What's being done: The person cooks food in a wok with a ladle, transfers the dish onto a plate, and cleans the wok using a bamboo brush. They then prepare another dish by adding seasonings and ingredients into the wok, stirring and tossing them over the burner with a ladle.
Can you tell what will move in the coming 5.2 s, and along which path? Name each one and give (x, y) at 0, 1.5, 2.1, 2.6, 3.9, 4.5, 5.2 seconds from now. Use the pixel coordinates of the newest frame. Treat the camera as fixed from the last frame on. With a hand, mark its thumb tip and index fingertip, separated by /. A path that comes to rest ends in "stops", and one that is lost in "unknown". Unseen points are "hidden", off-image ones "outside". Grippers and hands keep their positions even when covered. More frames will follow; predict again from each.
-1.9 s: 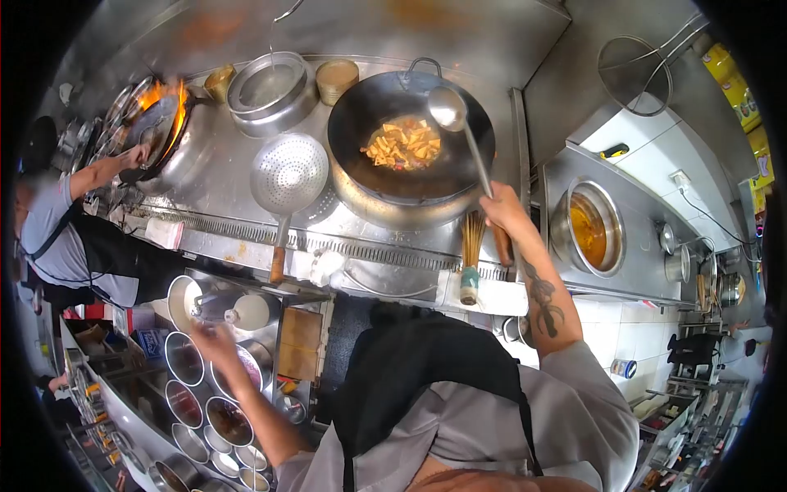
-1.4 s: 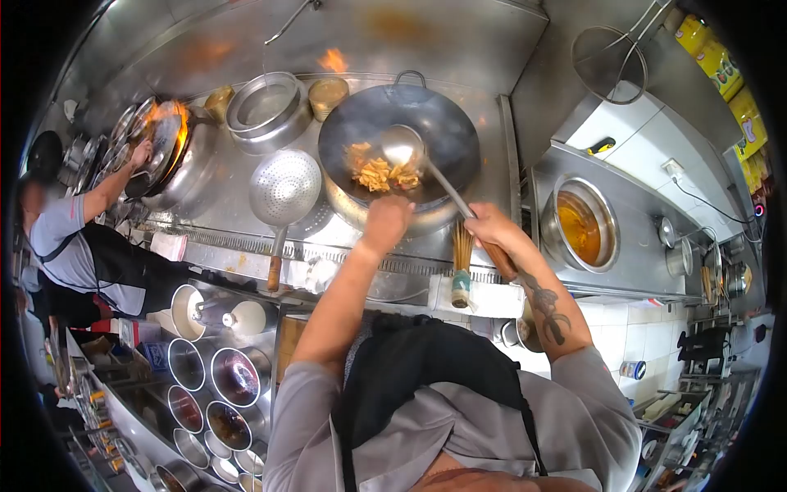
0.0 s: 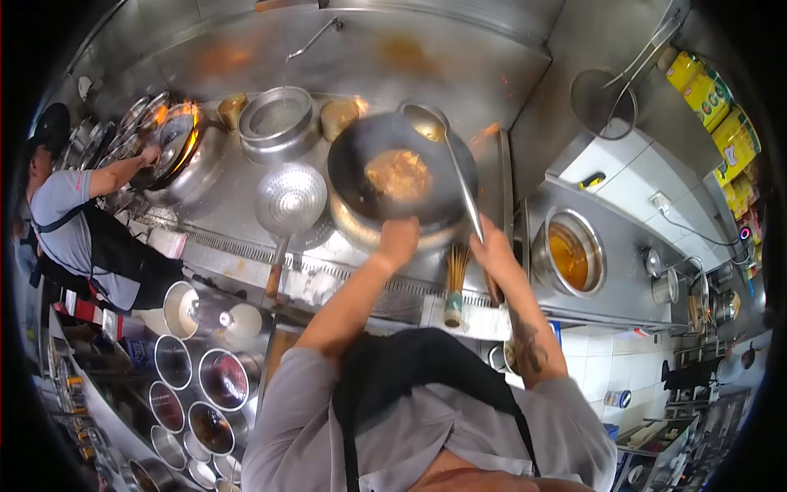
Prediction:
long steel ladle with wooden handle: (460, 178) (358, 190) (248, 258) (234, 283) (452, 207) (415, 205) (441, 230)
black wok: (402, 170) (403, 172) (403, 172) (403, 172) (403, 172) (405, 170) (404, 190)
white cloth: (321, 289) (321, 289) (321, 289) (321, 289) (326, 279) (393, 228) (396, 244)
left hand: (422, 232)/(417, 235) (193, 310)/(182, 302) (204, 315)/(193, 309) (195, 295)/(194, 294) (329, 286)/(316, 266) (385, 210)/(396, 216) (405, 228)/(408, 225)
right hand: (476, 236)/(478, 217) (393, 244)/(384, 231) (282, 290)/(275, 281) (267, 310)/(262, 308) (456, 249)/(452, 242) (431, 245)/(430, 242) (495, 279)/(484, 250)

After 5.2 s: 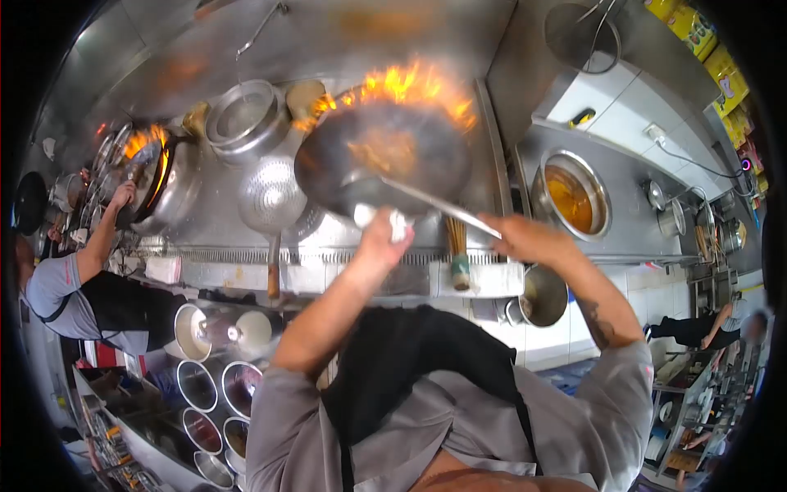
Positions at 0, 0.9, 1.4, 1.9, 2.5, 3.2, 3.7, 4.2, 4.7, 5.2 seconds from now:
long steel ladle with wooden handle: (428, 199) (439, 199) (442, 166) (440, 200) (441, 188) (435, 168) (439, 196) (435, 191) (427, 174) (419, 200)
white cloth: (385, 221) (380, 219) (383, 267) (376, 221) (375, 217) (377, 241) (373, 223) (369, 221) (368, 225) (353, 210)
stir-fried orange food pieces: (384, 153) (376, 151) (381, 109) (375, 155) (379, 153) (377, 128) (368, 155) (374, 150) (378, 135) (370, 160)
left hand: (391, 202)/(394, 198) (395, 211)/(396, 205) (389, 244)/(394, 245) (389, 212)/(395, 207) (386, 207)/(391, 208) (392, 238)/(397, 237) (393, 220)/(393, 214) (383, 208)/(387, 207) (380, 228)/(387, 227) (366, 199)/(375, 198)
right hand: (495, 241)/(478, 213) (502, 241)/(489, 222) (494, 208)/(483, 187) (510, 239)/(494, 219) (510, 229)/(498, 204) (498, 214)/(489, 191) (504, 237)/(493, 213) (506, 236)/(496, 212) (480, 217)/(473, 197) (484, 257)/(476, 230)

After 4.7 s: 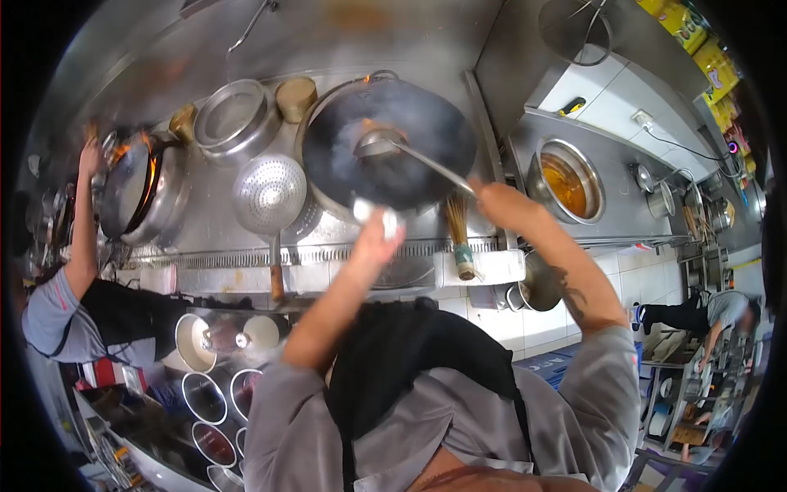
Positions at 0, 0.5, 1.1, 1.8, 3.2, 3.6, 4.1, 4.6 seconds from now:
long steel ladle with wooden handle: (433, 165) (428, 191) (418, 184) (423, 180) (454, 176) (442, 229) (447, 215) (476, 192)
black wok: (390, 145) (370, 157) (354, 160) (360, 173) (407, 125) (403, 169) (379, 160) (379, 146)
white cloth: (379, 218) (367, 202) (361, 217) (365, 255) (380, 218) (371, 238) (355, 237) (360, 208)
stir-fried orange food pieces: (376, 129) (363, 157) (360, 138) (360, 121) (387, 98) (399, 177) (381, 159) (421, 125)
left hand: (387, 221)/(394, 219) (373, 192)/(382, 191) (385, 229)/(382, 223) (378, 239)/(383, 236) (394, 215)/(396, 211) (379, 226)/(385, 224) (364, 226)/(369, 224) (367, 193)/(371, 193)
right hand: (486, 205)/(478, 186) (495, 243)/(485, 217) (476, 235)/(468, 209) (477, 225)/(472, 202) (462, 229)/(459, 222) (468, 261)/(457, 261) (494, 245)/(469, 242) (511, 231)/(490, 222)

